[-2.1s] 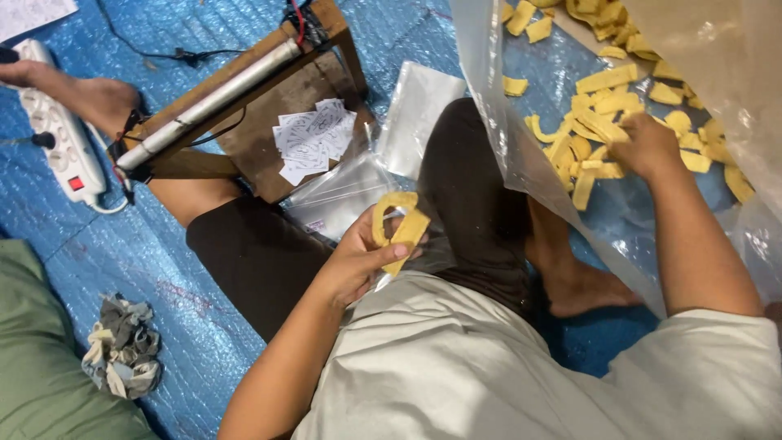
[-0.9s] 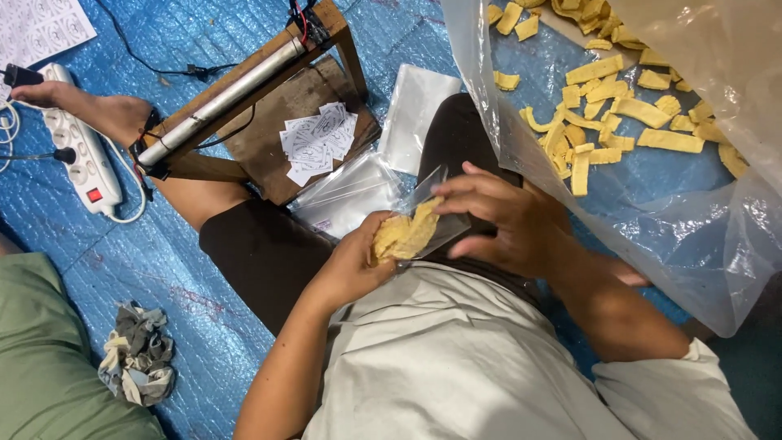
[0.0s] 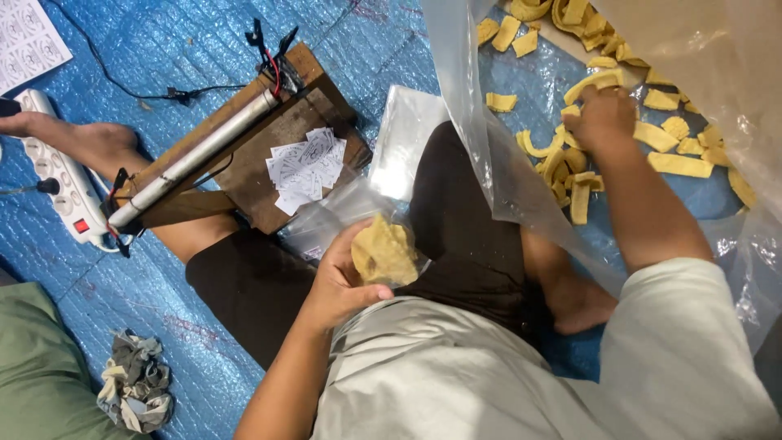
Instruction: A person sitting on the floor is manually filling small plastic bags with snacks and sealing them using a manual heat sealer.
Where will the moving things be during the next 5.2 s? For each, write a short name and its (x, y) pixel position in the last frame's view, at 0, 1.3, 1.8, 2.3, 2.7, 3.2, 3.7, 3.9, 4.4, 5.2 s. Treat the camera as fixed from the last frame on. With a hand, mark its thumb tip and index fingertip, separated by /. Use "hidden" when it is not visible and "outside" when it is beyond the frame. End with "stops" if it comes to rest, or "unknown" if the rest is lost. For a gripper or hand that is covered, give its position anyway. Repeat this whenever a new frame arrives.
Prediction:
small clear bag of yellow snacks: (384, 251) (395, 217) (378, 265) (301, 284) (285, 253) (304, 298) (309, 335) (293, 348) (220, 372) (235, 330)
handful of yellow snack strips: (594, 88) (527, 156) (363, 267) hidden hidden hidden hidden hidden hidden hidden
white printed paper label: hidden hidden hidden (323, 128) (319, 134) (315, 210) (309, 343) (298, 343) (273, 344) (237, 345)
left hand: (391, 298)/(379, 223) (401, 248)/(380, 205) (380, 295)/(364, 253) (317, 290)/(287, 259) (314, 275)/(279, 242) (305, 335)/(292, 285) (333, 366)/(309, 318) (330, 401)/(267, 316) (200, 417)/(191, 405) (218, 376)/(210, 376)
right hand: (567, 117)/(585, 96) (512, 167)/(500, 143) (391, 289)/(380, 285) (331, 143)/(321, 136) (331, 150)/(321, 145) (313, 289)/(315, 297) (350, 334)/(335, 330) (333, 327)/(325, 323) (281, 355)/(260, 354) (305, 310)/(289, 309)

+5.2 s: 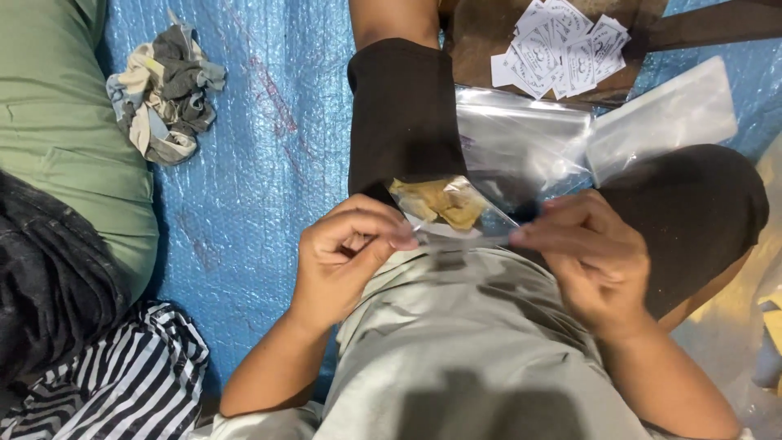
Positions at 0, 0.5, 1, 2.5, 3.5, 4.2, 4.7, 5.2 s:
small clear bag of yellow snacks: (446, 209) (533, 148) (609, 99) (597, 183) hidden hidden hidden hidden
white printed paper label: (447, 230) (535, 158) (619, 89) (587, 201) hidden hidden hidden hidden
empty small clear plastic bag: hidden hidden hidden hidden (501, 147) (521, 149) (630, 358) (621, 260)
left hand: (400, 243)/(401, 241) (495, 138)/(491, 136) (591, 17)/(595, 9) (526, 124)/(522, 127) (520, 197)/(516, 184) (540, 206)/(540, 204) (663, 393)/(655, 385) (611, 308)/(610, 305)
right hand: (537, 251)/(523, 236) (588, 163)/(602, 163) (739, 35)/(732, 37) (672, 187)/(665, 159) (728, 203)/(713, 215) (623, 253)/(689, 186) (643, 396)/(685, 344) (732, 291)/outside

